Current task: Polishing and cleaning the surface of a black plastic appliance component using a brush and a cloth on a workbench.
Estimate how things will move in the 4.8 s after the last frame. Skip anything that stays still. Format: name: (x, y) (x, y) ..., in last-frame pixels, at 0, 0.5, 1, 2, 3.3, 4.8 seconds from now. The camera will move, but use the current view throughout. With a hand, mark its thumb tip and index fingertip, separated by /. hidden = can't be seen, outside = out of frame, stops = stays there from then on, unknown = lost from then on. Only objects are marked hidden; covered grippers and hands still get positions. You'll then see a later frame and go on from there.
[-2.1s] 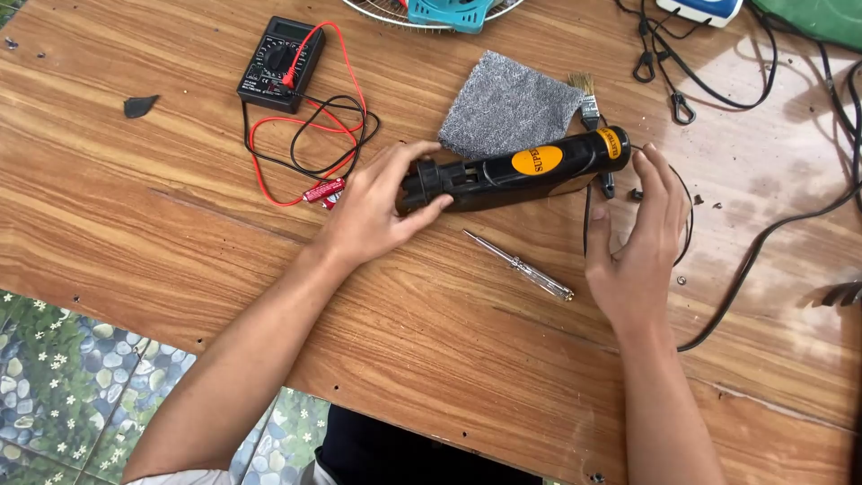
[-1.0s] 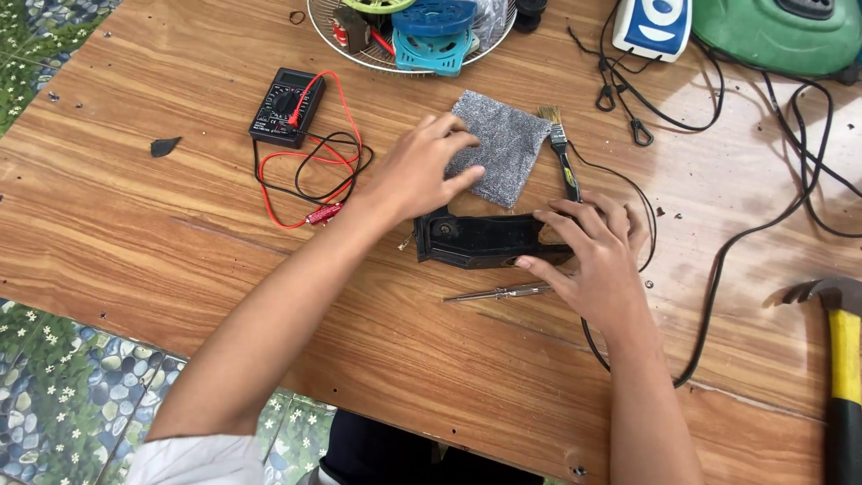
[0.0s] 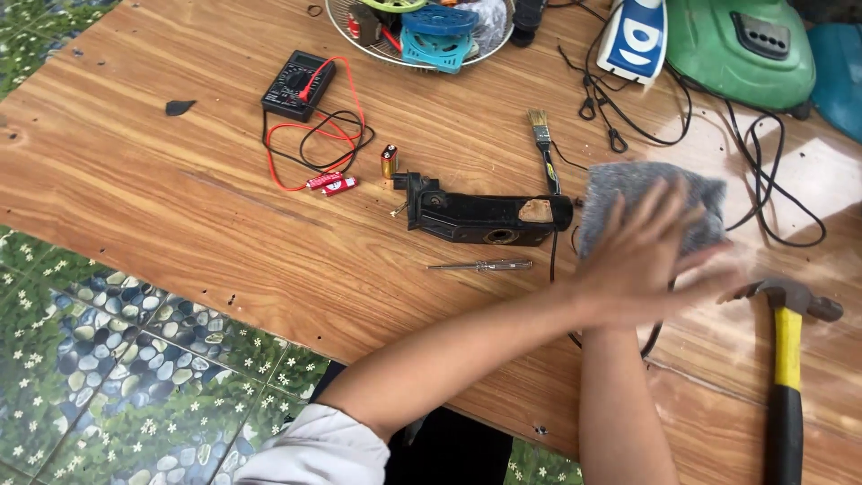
black plastic appliance component: (488, 217) (488, 217) (488, 217) (488, 217) (471, 214) (481, 199)
grey cloth: (652, 205) (593, 197) (447, 222) (434, 195) (494, 177) (458, 216)
left hand: (733, 274)/(727, 202) (504, 418)/(468, 405) (193, 465)/(251, 329) (213, 426)/(303, 359) (479, 234)/(462, 202) (464, 173)/(453, 193)
right hand: (664, 220)/(680, 194) (563, 223)/(608, 176) (460, 268)/(439, 209) (416, 216)/(441, 175) (481, 235)/(489, 191) (470, 241)/(473, 237)

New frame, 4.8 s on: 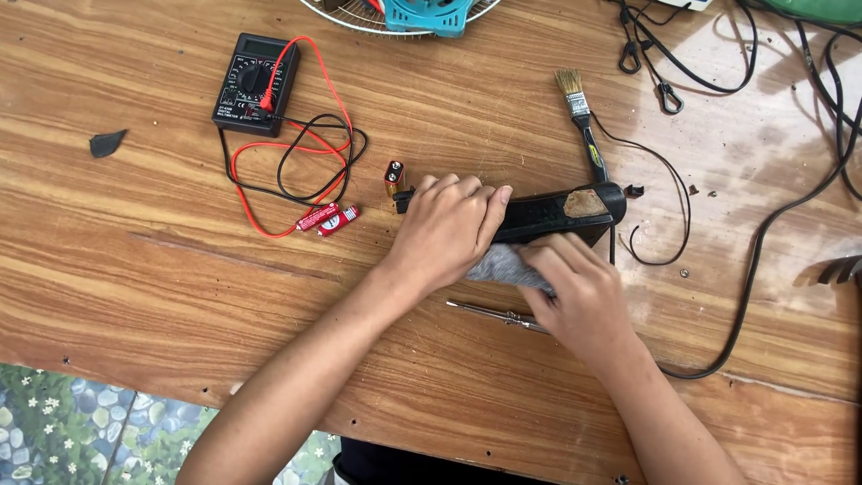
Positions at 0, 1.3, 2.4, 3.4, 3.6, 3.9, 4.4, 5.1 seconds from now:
black plastic appliance component: (525, 217) (529, 219) (526, 236) (517, 237) (521, 234) (527, 236) (528, 230) (507, 230)
grey cloth: (512, 267) (527, 270) outside (836, 336) (820, 349) (822, 366) stops
paintbrush with black handle: (583, 124) (583, 124) (583, 124) (583, 124) (583, 124) (583, 124) (641, 128) (616, 392)
left hand: (506, 195)/(486, 212) (505, 200)/(489, 212) (518, 227)/(513, 216) (512, 236)/(506, 215) (510, 238)/(504, 214) (508, 241)/(505, 216) (515, 242)/(508, 205) (636, 484)/(615, 480)
right hand: (516, 270)/(520, 265) (545, 277)/(552, 281) outside (840, 338)/outside (770, 370)/(793, 343) (630, 166)/(639, 158) (669, 137)/(666, 132) outside/(617, 461)

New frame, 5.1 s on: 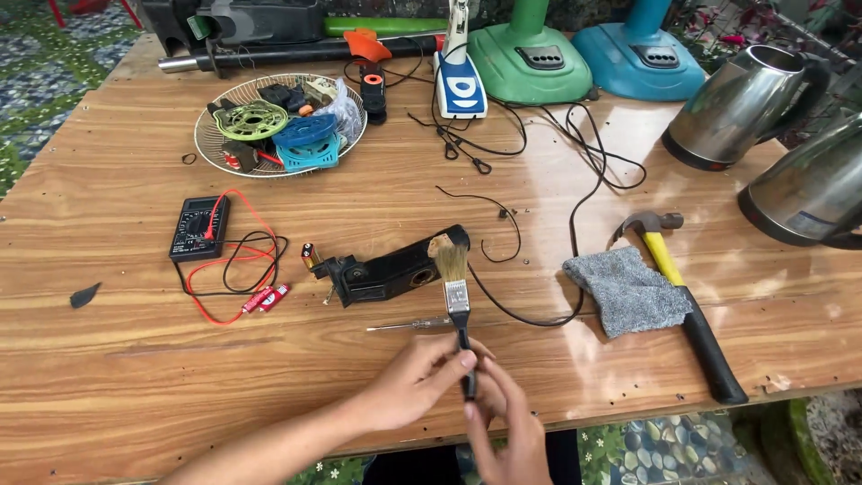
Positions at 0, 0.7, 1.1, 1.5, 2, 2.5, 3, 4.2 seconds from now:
paintbrush with black handle: (459, 317) (349, 313) (358, 319) (383, 317) (360, 316) (359, 304) (352, 315) (357, 298)
left hand: (474, 356)/(478, 372) (338, 334)/(333, 358) (346, 340)/(345, 370) (368, 343)/(363, 368) (347, 346)/(349, 363) (345, 334)/(348, 355) (341, 333)/(340, 364) (347, 338)/(368, 347)
right hand: (470, 412)/(483, 367) outside/(507, 464) (606, 466)/(597, 458) (552, 442)/(571, 411) outside/(572, 452) outside/(523, 471) (576, 476)/(569, 464) outside/(635, 472)

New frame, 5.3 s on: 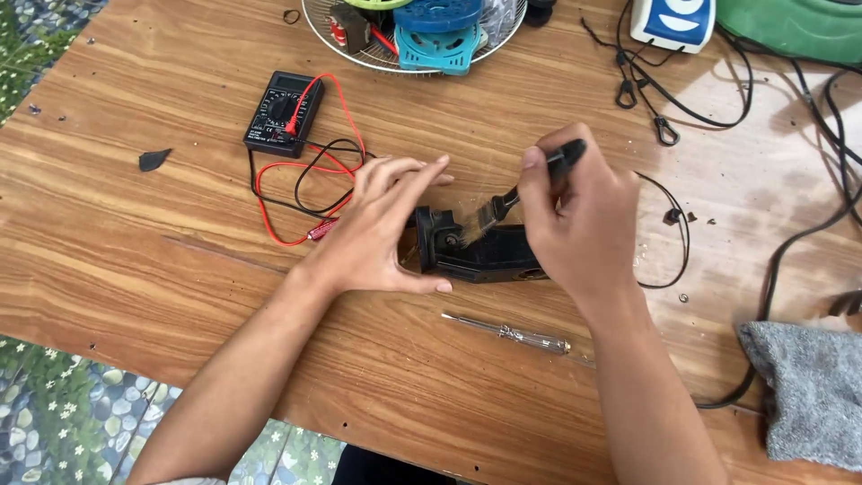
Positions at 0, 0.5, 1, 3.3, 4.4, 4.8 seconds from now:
black plastic appliance component: (496, 253) (507, 252) (509, 250) (535, 253) (515, 240) (526, 243)
paintbrush with black handle: (512, 198) (543, 200) (554, 217) (473, 278) (456, 270) (463, 261)
left hand: (451, 293)/(443, 160) (458, 299)/(455, 172) (470, 292)/(468, 185) (459, 242)/(482, 227) (452, 239)/(472, 223) (446, 237)/(472, 216)
right hand: (527, 155)/(530, 175) (559, 175)/(559, 192) (561, 191)/(560, 211) unknown

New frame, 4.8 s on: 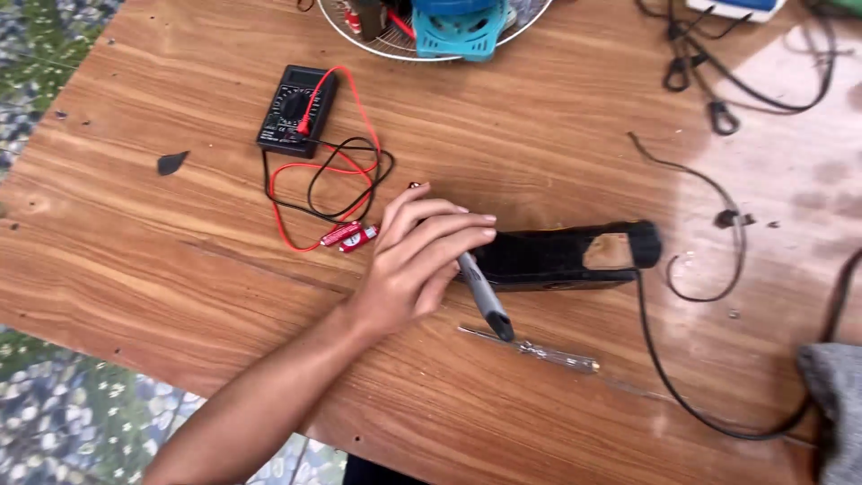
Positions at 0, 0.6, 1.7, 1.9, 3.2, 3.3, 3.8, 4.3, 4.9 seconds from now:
black plastic appliance component: (552, 257) (511, 271) (530, 265) (524, 267) (549, 263) stops
paintbrush with black handle: (480, 286) (529, 246) (609, 220) (538, 241) (678, 228) (695, 210) (747, 227) (733, 221) (731, 218)
left hand: (460, 260)/(490, 235) (463, 288)/(480, 219) (479, 291)/(484, 212) (479, 293)/(483, 210) (483, 289)/(487, 205) stops

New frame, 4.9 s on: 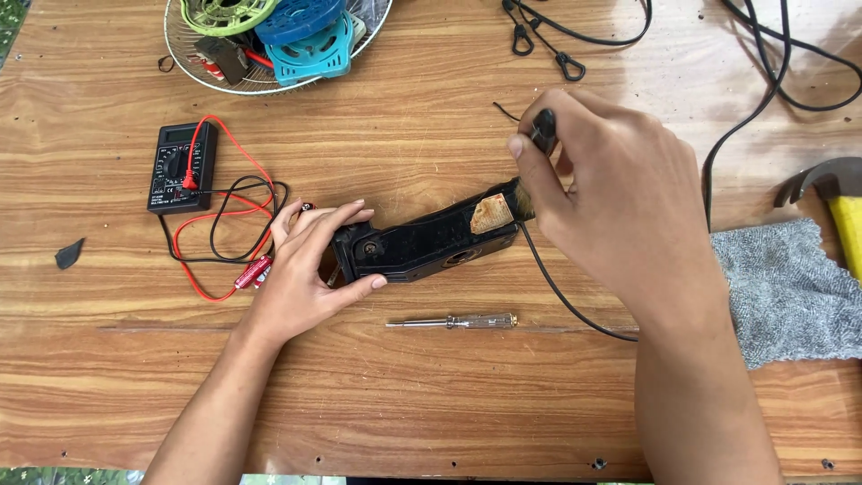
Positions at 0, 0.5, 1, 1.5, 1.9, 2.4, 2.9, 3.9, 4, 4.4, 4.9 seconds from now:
paintbrush with black handle: (535, 159) (542, 158) (540, 140) (545, 184) (547, 184) (508, 175) (515, 358) (497, 337) (502, 332) (506, 331) (503, 321)
left hand: (384, 283)/(364, 207) (384, 286)/(362, 208) (385, 286)/(364, 208) (385, 285)/(367, 210) (387, 287)/(368, 212) (382, 297)/(364, 218) (379, 411)/(334, 347) outside/(364, 464) outside/(365, 466) outside/(330, 468) (357, 428)/(312, 406)
right hand: (528, 152)/(546, 170) (524, 141)/(556, 177) (535, 125)/(557, 161) (527, 134)/(554, 182) (528, 140)/(556, 189) (510, 175)/(506, 168) (516, 401)/(497, 384) (506, 395)/(489, 392) (508, 393)/(489, 388) (504, 399)/(486, 388) (496, 398)/(486, 390)

